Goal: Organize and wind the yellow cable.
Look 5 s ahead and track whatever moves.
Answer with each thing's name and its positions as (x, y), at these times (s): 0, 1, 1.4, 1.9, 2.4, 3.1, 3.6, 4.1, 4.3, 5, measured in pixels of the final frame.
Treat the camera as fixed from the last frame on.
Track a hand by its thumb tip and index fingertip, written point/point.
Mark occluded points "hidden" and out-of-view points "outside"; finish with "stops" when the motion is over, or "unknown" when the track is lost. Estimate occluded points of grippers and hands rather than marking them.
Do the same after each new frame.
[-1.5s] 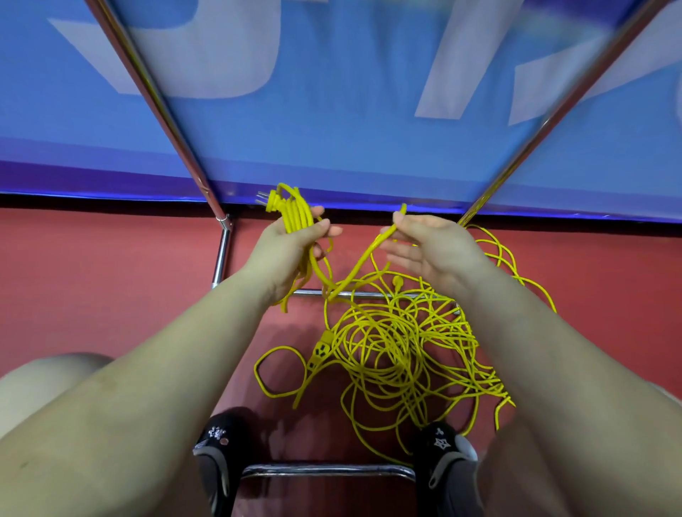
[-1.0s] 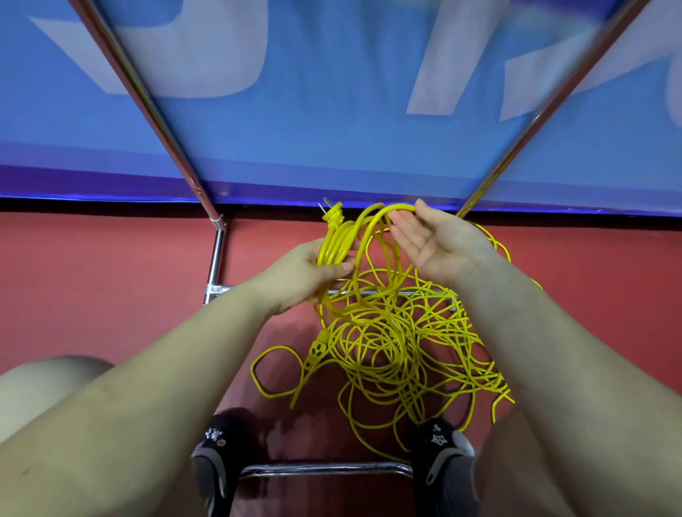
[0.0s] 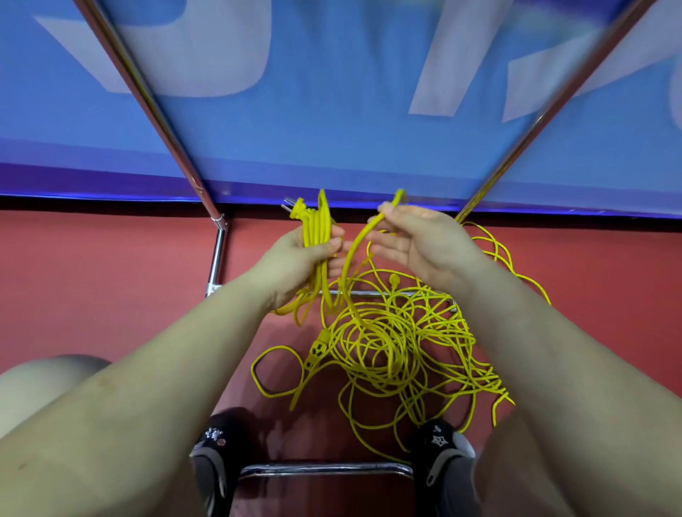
yellow extension cable: (318, 235) (313, 251) (318, 253) (256, 220) (304, 224) (316, 236) (289, 246) (283, 237) (283, 249) (322, 242)
left hand: (339, 240)/(345, 233) (323, 216)/(329, 209) (324, 218)/(333, 211) (245, 177)/(247, 174) (318, 240)/(321, 234) (344, 253)/(331, 246) (302, 209)/(301, 206) (296, 199)/(290, 198) (306, 214)/(300, 213) (339, 257)/(342, 252)
right hand: (381, 205)/(376, 209) (349, 276)/(355, 273) (343, 266)/(344, 279) (408, 305)/(422, 313) (402, 207)/(397, 217) (398, 184)/(382, 202) (336, 295)/(336, 284) (352, 238)/(354, 238) (366, 209)/(358, 213) (402, 183)/(393, 182)

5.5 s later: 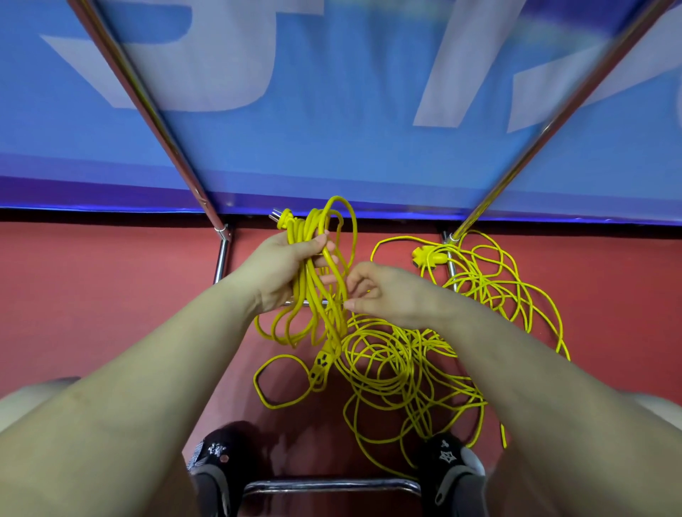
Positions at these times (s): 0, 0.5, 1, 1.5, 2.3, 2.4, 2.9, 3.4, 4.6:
yellow extension cable: (310, 272) (318, 272) (273, 250) (217, 287) (336, 365) (331, 346) (315, 362) (290, 347) (320, 332)
left hand: (327, 237)/(334, 235) (336, 238)/(346, 233) (270, 202)/(273, 192) (246, 289)/(254, 280) (358, 392)/(356, 385) (355, 361)/(350, 358) (337, 308)/(355, 319) (317, 304)/(311, 305) (336, 343)/(336, 341)
right hand: (341, 304)/(342, 293) (340, 262)/(339, 283) (385, 343)/(393, 346) (448, 307)/(457, 326) (419, 318)/(402, 313) (409, 315)/(397, 296) (345, 375)/(342, 362) (420, 296)/(408, 308) (417, 299)/(415, 303)

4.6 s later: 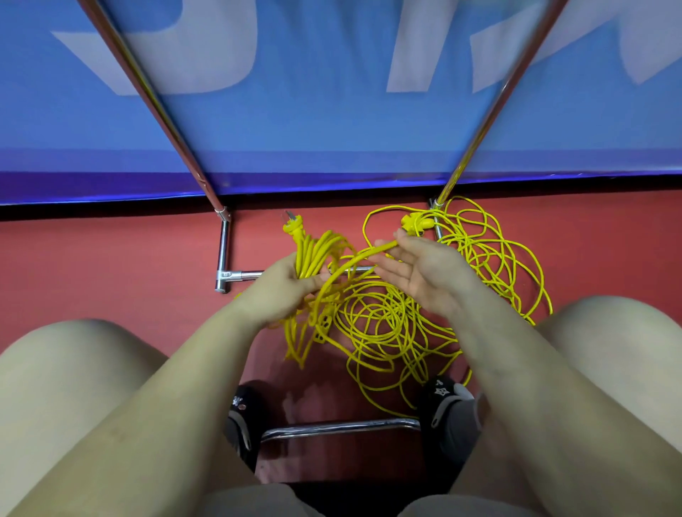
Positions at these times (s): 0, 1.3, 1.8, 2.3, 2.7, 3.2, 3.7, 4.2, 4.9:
yellow extension cable: (314, 264) (286, 275) (286, 287) (313, 298) (293, 278) (268, 268) (263, 263) (315, 257) (302, 278)
left hand: (329, 273)/(328, 272) (286, 226)/(295, 225) (293, 228)/(295, 238) (338, 257)/(333, 266) (297, 237)/(303, 243) (258, 219)/(263, 226) (247, 200)/(274, 203) (338, 272)/(348, 271) (312, 238)/(322, 239)
right hand: (393, 230)/(392, 234) (353, 292)/(356, 284) (364, 252)/(361, 244) (336, 289)/(335, 265) (369, 257)/(370, 241) (381, 271)/(391, 281) (387, 269)/(390, 275) (398, 232)/(396, 243) (358, 292)/(360, 288)

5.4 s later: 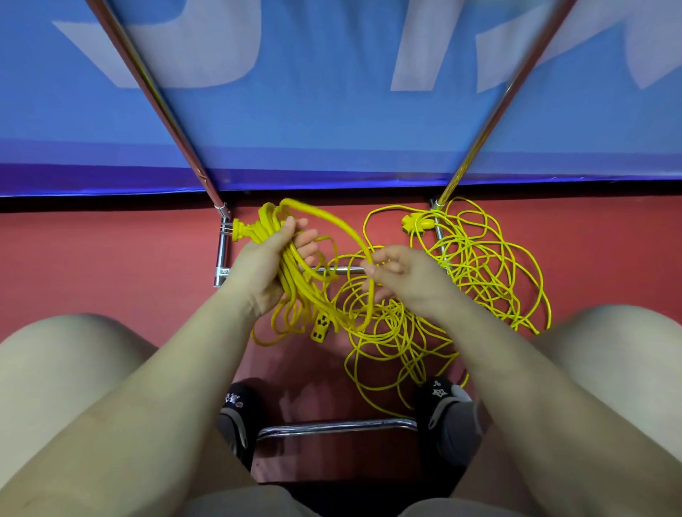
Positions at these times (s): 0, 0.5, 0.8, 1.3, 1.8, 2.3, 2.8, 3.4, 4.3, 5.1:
yellow extension cable: (294, 272) (314, 254) (320, 260) (308, 282) (306, 281) (324, 295) (306, 278) (294, 264) (268, 257) (311, 246)
left hand: (294, 218)/(309, 222) (344, 259)/(349, 261) (350, 278)/(349, 266) (322, 236)/(324, 257) (318, 237)/(327, 242) (347, 273)/(353, 266) (315, 236)/(322, 232) (293, 217)/(298, 213) (257, 198)/(273, 196) (334, 258)/(341, 252)
right hand: (361, 266)/(365, 261) (401, 221)/(396, 230) (397, 222)/(392, 233) (352, 297)/(348, 276) (350, 264)/(355, 262) (386, 227)/(375, 208) (355, 310)/(354, 308) (349, 277)/(352, 274) (378, 263)/(378, 268) (401, 218)/(396, 224)

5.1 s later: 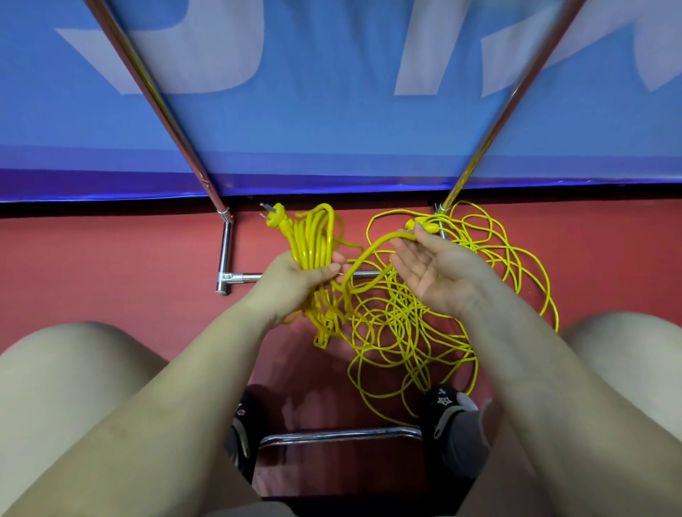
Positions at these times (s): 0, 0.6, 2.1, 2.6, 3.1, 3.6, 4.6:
yellow extension cable: (314, 254) (326, 259) (341, 270) (324, 291) (318, 289) (336, 270) (297, 271)
left hand: (338, 266)/(344, 260) (347, 274)/(354, 271) (358, 285)/(370, 279) (334, 250)/(342, 259) (336, 261)/(340, 253) (356, 280)/(367, 276) (290, 226)/(295, 224)
right hand: (406, 225)/(402, 231) (408, 215)/(394, 225) (410, 223)/(389, 227) (351, 313)/(352, 307) (389, 237)/(378, 241) (413, 227)/(407, 228) (357, 290)/(377, 304)

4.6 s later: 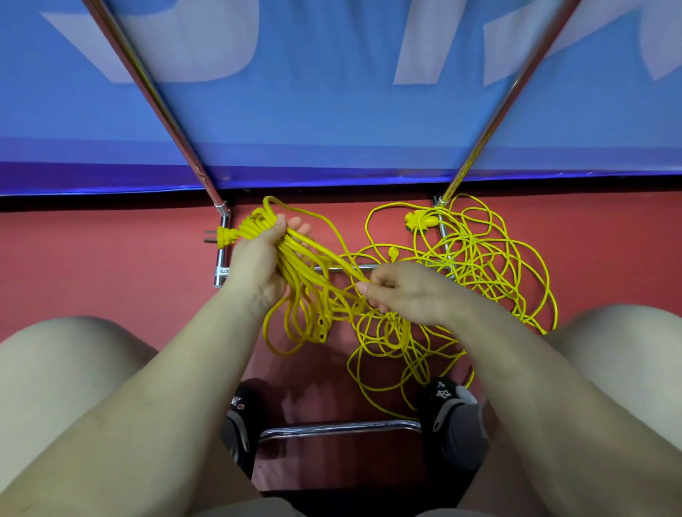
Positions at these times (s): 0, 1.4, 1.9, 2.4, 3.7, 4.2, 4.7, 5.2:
yellow extension cable: (295, 264) (339, 264) (319, 278) (318, 274) (327, 257) (329, 290) (322, 276) (314, 278)
left hand: (288, 219)/(293, 217) (357, 283)/(355, 278) (328, 239)/(332, 251) (325, 231)/(333, 244) (343, 280)/(355, 267) (346, 265)/(350, 263) (327, 235)/(336, 241) (329, 237)/(334, 239)
right hand: (356, 283)/(377, 298) (401, 228)/(389, 237) (350, 285)/(346, 275) (347, 279)/(346, 269) (404, 223)/(403, 221) (401, 219)/(396, 216) (350, 296)/(352, 286) (385, 231)/(380, 230)

